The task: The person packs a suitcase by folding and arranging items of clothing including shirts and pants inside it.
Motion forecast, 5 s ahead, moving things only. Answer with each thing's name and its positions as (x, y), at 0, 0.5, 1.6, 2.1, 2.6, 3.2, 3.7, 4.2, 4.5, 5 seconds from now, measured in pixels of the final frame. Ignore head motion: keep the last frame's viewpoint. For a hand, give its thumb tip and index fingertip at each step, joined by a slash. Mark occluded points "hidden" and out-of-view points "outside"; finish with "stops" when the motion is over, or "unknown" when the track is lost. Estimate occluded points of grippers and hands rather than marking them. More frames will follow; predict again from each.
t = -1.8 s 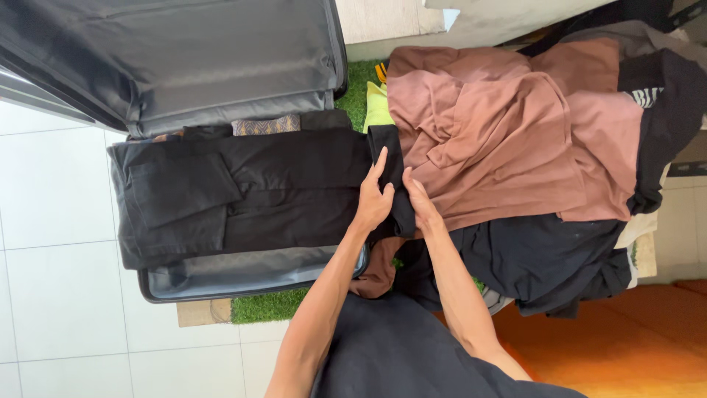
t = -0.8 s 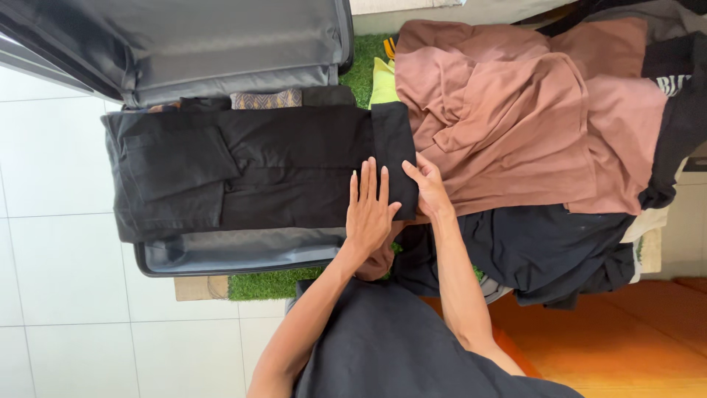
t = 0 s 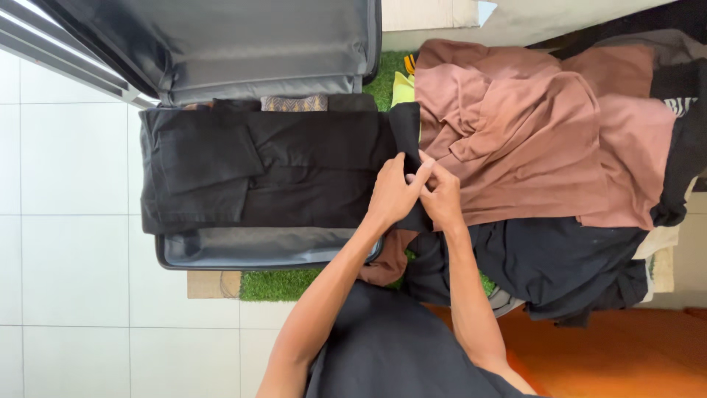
black T-shirt with pink LISA print: (285, 169) (268, 168) (264, 173) (265, 166) (269, 171) (258, 171) (254, 181) (240, 181) stops
left hand: (428, 163)/(404, 153) (374, 142)/(380, 152) (352, 155)/(344, 141) (385, 161)/(378, 126) (363, 189)/(350, 158) (334, 225)/(339, 208) (332, 179)/(340, 175) (311, 186)/(322, 176) (322, 210)/(321, 180) (302, 229)/(298, 195)
right hand: (413, 174)/(420, 148) (363, 223)/(390, 188) (376, 234)/(359, 210) (363, 241)/(356, 233) (379, 182)/(388, 176) (357, 199)/(374, 167) (311, 222)/(317, 187) (287, 192)/(279, 166) (279, 161)/(282, 123) (283, 137)/(299, 106)

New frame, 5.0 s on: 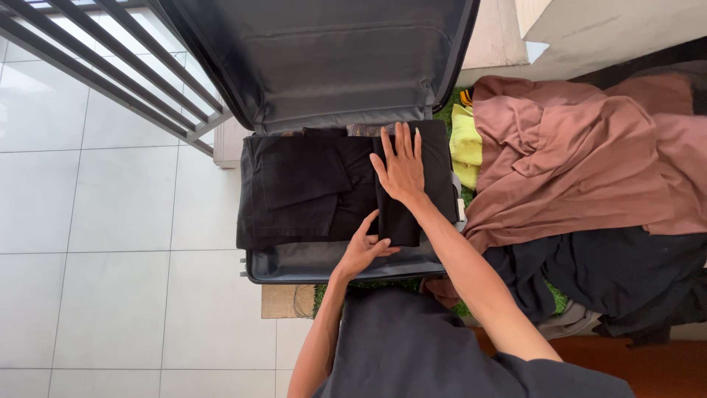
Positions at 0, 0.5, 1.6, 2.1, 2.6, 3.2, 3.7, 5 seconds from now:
black T-shirt with pink LISA print: (329, 189) (336, 192) (338, 189) (322, 184) (310, 180) (305, 179) (305, 183) (310, 178)
left hand: (388, 239)/(378, 209) (386, 201)/(381, 182) (399, 189)/(388, 163) (388, 177)/(376, 158) (363, 158)/(366, 149) (340, 152)/(338, 131) (349, 163)/(339, 139) (334, 148)/(327, 127)
right hand: (373, 154)/(387, 127) (403, 197)/(426, 176) (418, 200)/(421, 189) (379, 208)/(394, 181) (340, 215)/(352, 186) (359, 186)/(366, 176) (367, 184)/(377, 180) (369, 193)/(377, 185)

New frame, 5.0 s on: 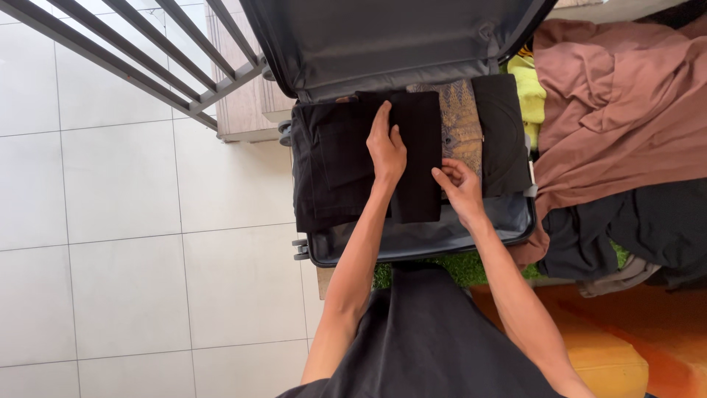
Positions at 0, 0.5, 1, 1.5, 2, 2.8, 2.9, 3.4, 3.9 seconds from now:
black T-shirt with pink LISA print: (368, 161) (369, 163) (412, 172) (386, 170) (385, 169) (381, 167) (380, 169) (401, 162) (430, 141)
left hand: (395, 127)/(388, 103) (416, 174)/(410, 151) (452, 193)/(440, 168) (406, 195)/(414, 175) (409, 211)/(400, 197) (330, 171)/(326, 169) (326, 149)/(312, 141) (359, 122)/(349, 112) (408, 113)/(395, 97)
right hand: (435, 172)/(438, 162) (431, 170)/(433, 158) (472, 164)/(474, 152) (416, 178)/(427, 157) (391, 169)/(392, 138) (400, 154)/(412, 141) (398, 156)/(407, 149) (418, 144)/(426, 134) (462, 129)/(462, 120)

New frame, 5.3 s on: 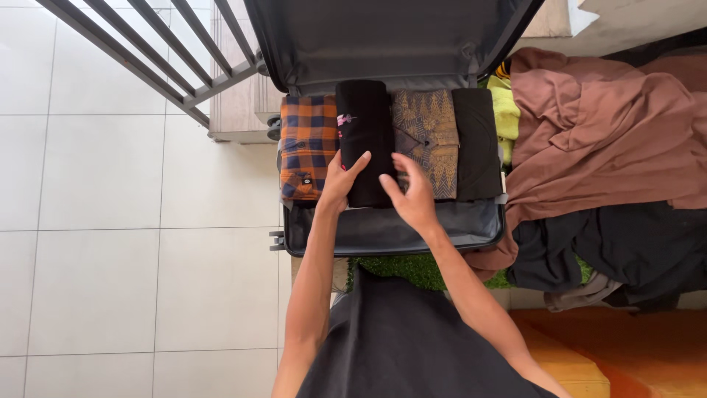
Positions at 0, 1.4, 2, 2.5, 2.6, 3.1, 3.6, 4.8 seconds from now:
black T-shirt with pink LISA print: (366, 142) (396, 202) (356, 181) (315, 137) (317, 140) (313, 139) stops
left hand: (366, 152)/(363, 144) (343, 227)/(336, 184) (329, 222)/(324, 216) (313, 189)/(315, 186) (311, 187)/(313, 186) (300, 185)/(298, 185) (335, 139)/(284, 116) (337, 139)/(289, 115)
right hand: (382, 178)/(394, 153) (435, 204)/(429, 174) (376, 140)/(376, 119) (293, 86)/(294, 74) (291, 90)/(295, 79) (289, 86)/(299, 81) (280, 89)/(288, 89) (288, 97)/(292, 95)

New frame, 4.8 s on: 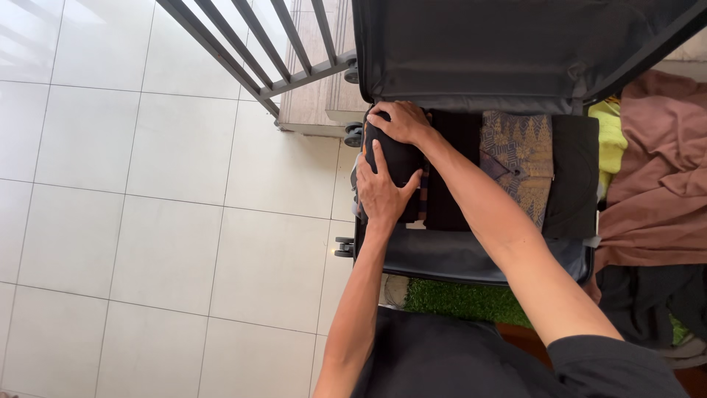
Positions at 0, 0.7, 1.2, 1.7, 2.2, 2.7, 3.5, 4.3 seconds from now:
brown garment: (657, 219) (657, 219) (657, 219) (657, 219) (657, 219) (657, 219) (635, 223) (582, 257)
left hand: (418, 172)/(372, 142) (418, 177)/(372, 148) (415, 179)/(370, 153) (421, 195)/(398, 175) (565, 249)/(565, 222) (568, 253)/(567, 223) (690, 251)/(670, 229) (655, 247)/(665, 225)
right hand: (370, 119)/(373, 116) (382, 134)/(383, 106) (430, 231)/(430, 207) (507, 271)/(501, 254) (672, 277)/(664, 266) outside outside (701, 263)/(688, 238)

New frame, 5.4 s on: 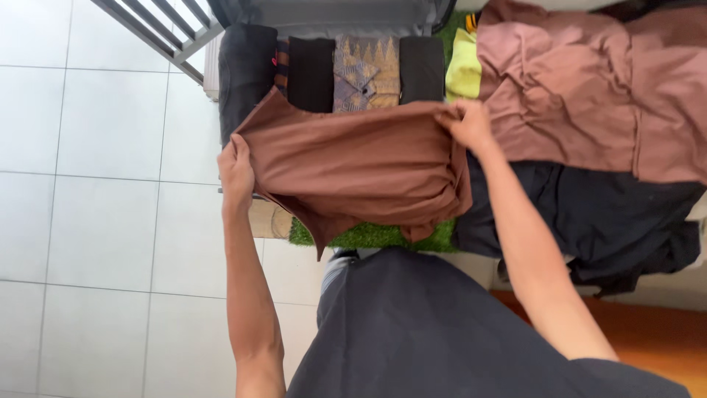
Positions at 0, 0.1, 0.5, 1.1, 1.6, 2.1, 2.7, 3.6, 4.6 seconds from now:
brown garment: (353, 166) (349, 159) (348, 162) (385, 108) (376, 118) (377, 116) (407, 112) (409, 137) (426, 147)
left hand: (237, 135)/(251, 155) (226, 126)/(240, 144) (255, 116)/(245, 59) (363, 8)/outside (351, 177)/(334, 176) (355, 173)/(360, 173) (289, 147)/(292, 135) (282, 130)/(280, 119) (279, 108)/(277, 89)
right hand: (437, 118)/(447, 114) (441, 108)/(450, 105) (482, 112)/(481, 91) (477, 125)/(489, 127) (457, 91)/(457, 95) (483, 81)/(476, 87) (577, 58)/(556, 64) (583, 133)/(575, 125) (689, 127)/(680, 111)

